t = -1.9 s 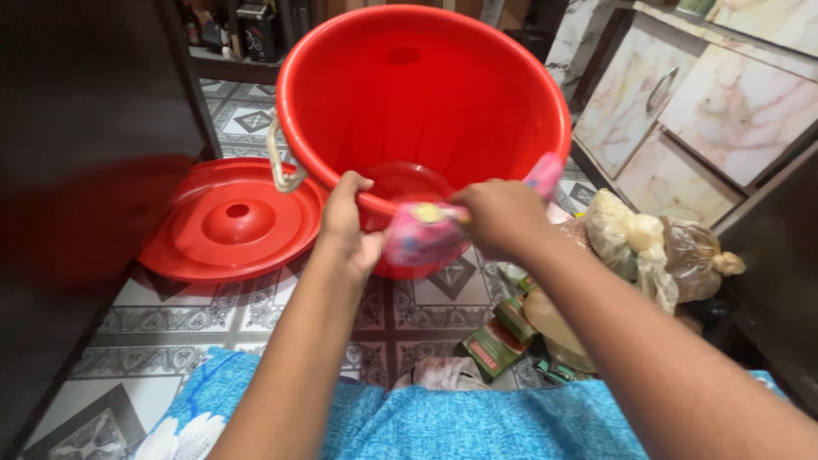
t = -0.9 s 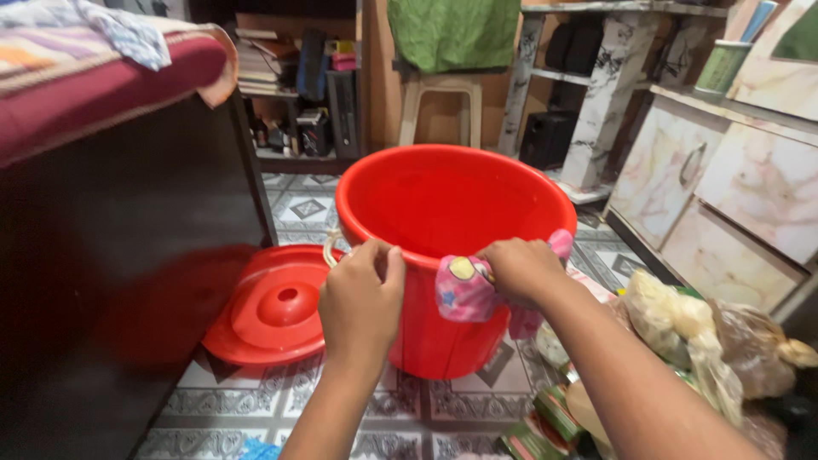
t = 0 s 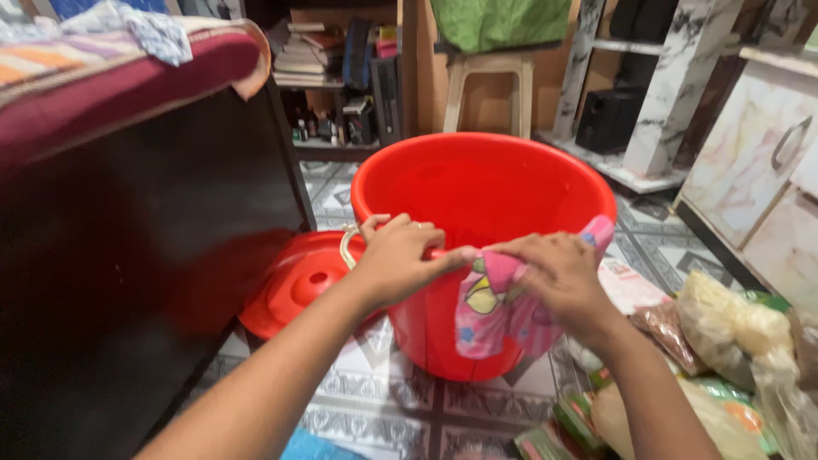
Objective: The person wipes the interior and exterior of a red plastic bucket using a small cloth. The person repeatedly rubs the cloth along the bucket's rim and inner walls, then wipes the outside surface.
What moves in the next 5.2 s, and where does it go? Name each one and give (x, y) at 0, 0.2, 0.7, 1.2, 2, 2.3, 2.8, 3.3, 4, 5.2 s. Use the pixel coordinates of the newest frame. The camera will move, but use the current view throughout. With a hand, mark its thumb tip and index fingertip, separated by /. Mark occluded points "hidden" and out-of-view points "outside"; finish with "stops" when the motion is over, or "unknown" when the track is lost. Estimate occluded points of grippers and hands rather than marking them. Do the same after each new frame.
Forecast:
red plastic bucket: (479, 249) (490, 255) (498, 259) (490, 260) (482, 256) (484, 254) (483, 252) (482, 255) (486, 260) (477, 255)
pink patterned cloth: (509, 299) (529, 304) (537, 315) (538, 307) (574, 298) (521, 303) (573, 288) (548, 295) (578, 274) (584, 230)
left hand: (469, 260)/(431, 267) (480, 254)/(442, 274) (446, 246)/(435, 252) (450, 250)/(440, 263) (442, 250)/(443, 261) (443, 249)/(436, 259) (442, 244)/(436, 257) (449, 249)/(441, 256) (439, 242)/(434, 256) (453, 255)/(439, 267)
right hand: (518, 271)/(496, 253) (517, 252)/(517, 262) (531, 250)/(561, 289) (530, 257)/(551, 293) (552, 246)/(570, 262) (523, 240)/(539, 276) (569, 237)/(578, 258) (537, 276)/(536, 269) (553, 219)/(546, 236) (571, 248)/(576, 240)

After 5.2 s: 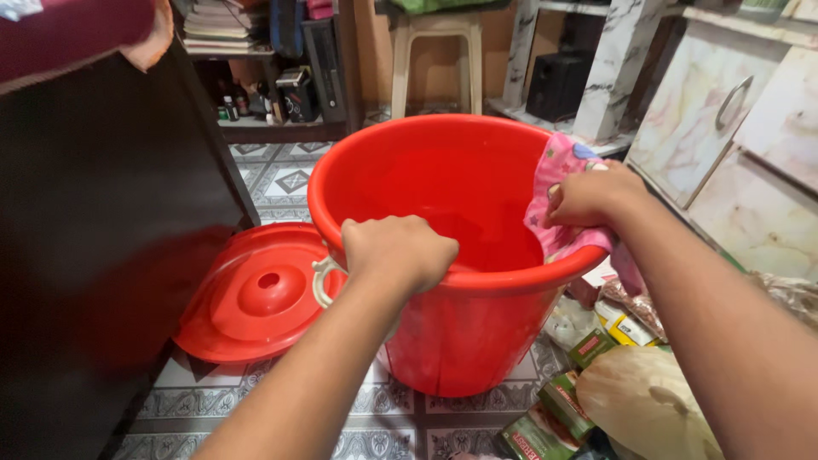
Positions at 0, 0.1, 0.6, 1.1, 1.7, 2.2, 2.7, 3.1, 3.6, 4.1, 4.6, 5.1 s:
red plastic bucket: (460, 248) (462, 245) (482, 249) (493, 244) (493, 242) (488, 242) (510, 244) (502, 239) (495, 232) (496, 229) (499, 230) (499, 236)
pink patterned cloth: (565, 204) (568, 200) (578, 286) (639, 224) (611, 194) (605, 195) (620, 258) (622, 225) (533, 281) (527, 259) (518, 244) (545, 244)
left hand: (432, 251)/(415, 265) (427, 249)/(412, 261) (411, 252)/(405, 261) (423, 268)/(441, 267) (430, 227)/(437, 220) (424, 221)/(426, 221) (398, 232)/(400, 235) (396, 235)/(393, 230) (397, 232)/(392, 222) (429, 227)/(411, 216) (453, 179)/(416, 191) (498, 259)/(482, 235)
right hand: (553, 225)/(555, 215) (547, 223)/(543, 214) (518, 242)/(537, 280) (613, 271)/(633, 258) (606, 250)/(605, 217) (603, 256)/(603, 232) (512, 262)/(508, 269) (626, 235)/(612, 232) (463, 260)/(476, 283) (472, 233)/(467, 226) (521, 229)/(504, 221) (602, 225)/(584, 205)

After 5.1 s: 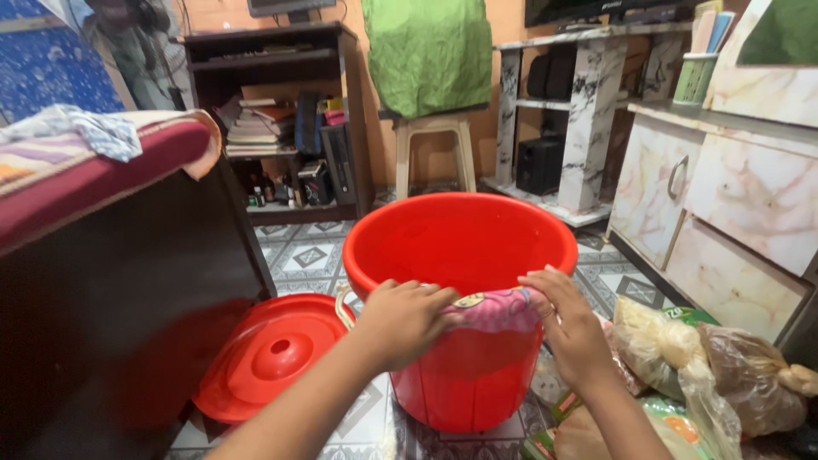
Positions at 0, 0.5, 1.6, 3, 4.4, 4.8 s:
red plastic bucket: (460, 304) (446, 315) (443, 333) (449, 327) (435, 323) (436, 323)
pink patterned cloth: (495, 309) (514, 320) hidden (351, 315) (336, 325) (339, 342)
left hand: (458, 322)/(449, 304) (461, 337)/(463, 323) (408, 325)/(391, 345) (338, 302)/(347, 305) (355, 356)/(355, 319) (371, 342)/(367, 330)
right hand: (533, 293)/(524, 278) (551, 278)/(546, 260) (489, 304)/(487, 336) (426, 323)/(445, 332) (434, 318)/(446, 326) (436, 323)/(450, 326)

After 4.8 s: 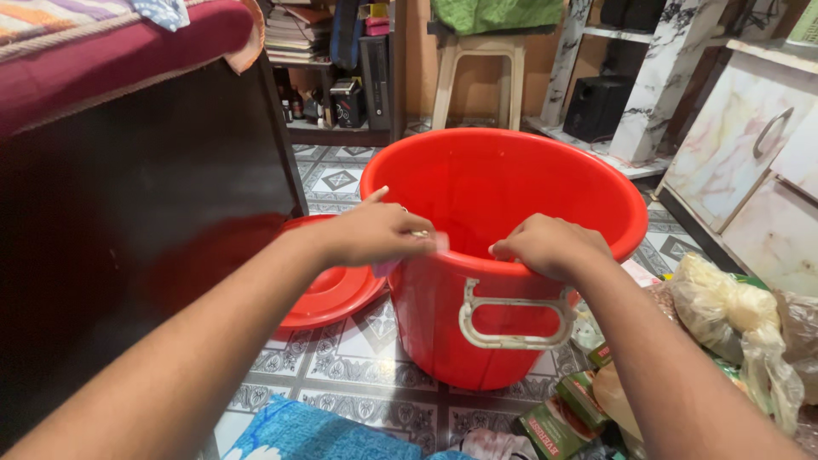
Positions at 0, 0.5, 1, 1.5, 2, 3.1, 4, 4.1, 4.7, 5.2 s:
red plastic bucket: (496, 253) (498, 253) (493, 257) (483, 256) (478, 255) (481, 260) (490, 261) (491, 258) (500, 246) (512, 249)
pink patterned cloth: (399, 258) (401, 241) (403, 224) (462, 278) (385, 247) (437, 268) (432, 266) (437, 264) (545, 268) (436, 239)
left hand: (437, 261)/(425, 251) (483, 246)/(469, 256) (397, 201)/(393, 225) (451, 281)/(471, 254) (378, 250)/(389, 226) (420, 266)/(427, 251) (441, 273)/(424, 249) (440, 271)/(420, 249) (548, 279)/(528, 264) (432, 248)/(424, 225)
right hand: (499, 252)/(509, 259) (499, 256)/(521, 259) (505, 245)/(508, 255) (519, 255)/(520, 258) (518, 249)/(519, 249) (495, 247)/(496, 251) (535, 243)/(533, 246) (537, 240)/(536, 244) (586, 232)/(568, 227) (564, 252)/(557, 260)

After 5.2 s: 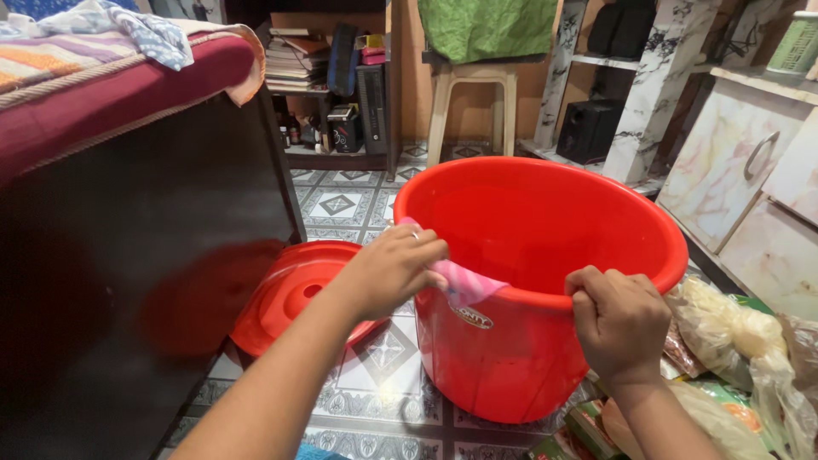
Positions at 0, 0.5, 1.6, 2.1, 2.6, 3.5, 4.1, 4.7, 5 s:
red plastic bucket: (529, 284) (540, 287) (519, 296) (523, 300) (524, 302) (519, 303) (531, 302) stops
pink patterned cloth: (452, 275) (490, 297) (512, 325) (526, 322) (537, 326) (522, 318) (483, 315) (532, 323) (516, 326)
left hand: (450, 285)/(439, 261) (487, 317)/(477, 280) (476, 326)/(476, 296) (493, 326)/(493, 297) (506, 334)/(500, 303) (497, 326)/(479, 301) (452, 315)/(471, 286) (500, 326)/(522, 303) (495, 353)/(531, 298)
right hand: (583, 287)/(576, 295) (596, 288)/(589, 296) (580, 316)/(583, 326) (565, 260)/(564, 264) (571, 266)/(572, 272) (579, 266)/(574, 295) (598, 281)/(595, 311) stops

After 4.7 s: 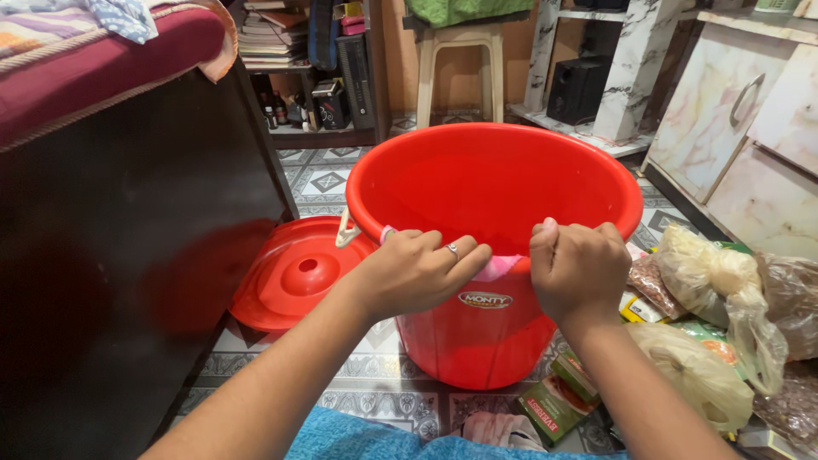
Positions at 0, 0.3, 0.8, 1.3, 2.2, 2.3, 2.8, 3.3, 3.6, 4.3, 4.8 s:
pink patterned cloth: (483, 266) (462, 266) (477, 265) (416, 253) (425, 253) (428, 252) (380, 222) (394, 228) (474, 261) (481, 219) (355, 148)
left hand: (454, 271)/(473, 248) (445, 294)/(473, 239) (433, 268)/(470, 243) (394, 246)/(397, 236) (504, 276)/(511, 258) (492, 271)/(491, 259) (405, 245)/(404, 243) (394, 237)/(398, 234) (464, 269)/(469, 259) (443, 181)/(454, 203) (290, 79)/(316, 102)
right hand: (546, 224)/(544, 250) (546, 224)/(545, 250) (547, 224)/(547, 255) (546, 228)/(538, 249) (550, 226)/(540, 243) (546, 225)/(538, 242) (521, 218)/(531, 258) (473, 242)/(492, 261) (598, 228)/(596, 246) (561, 210)/(564, 252) (513, 215)/(535, 223)

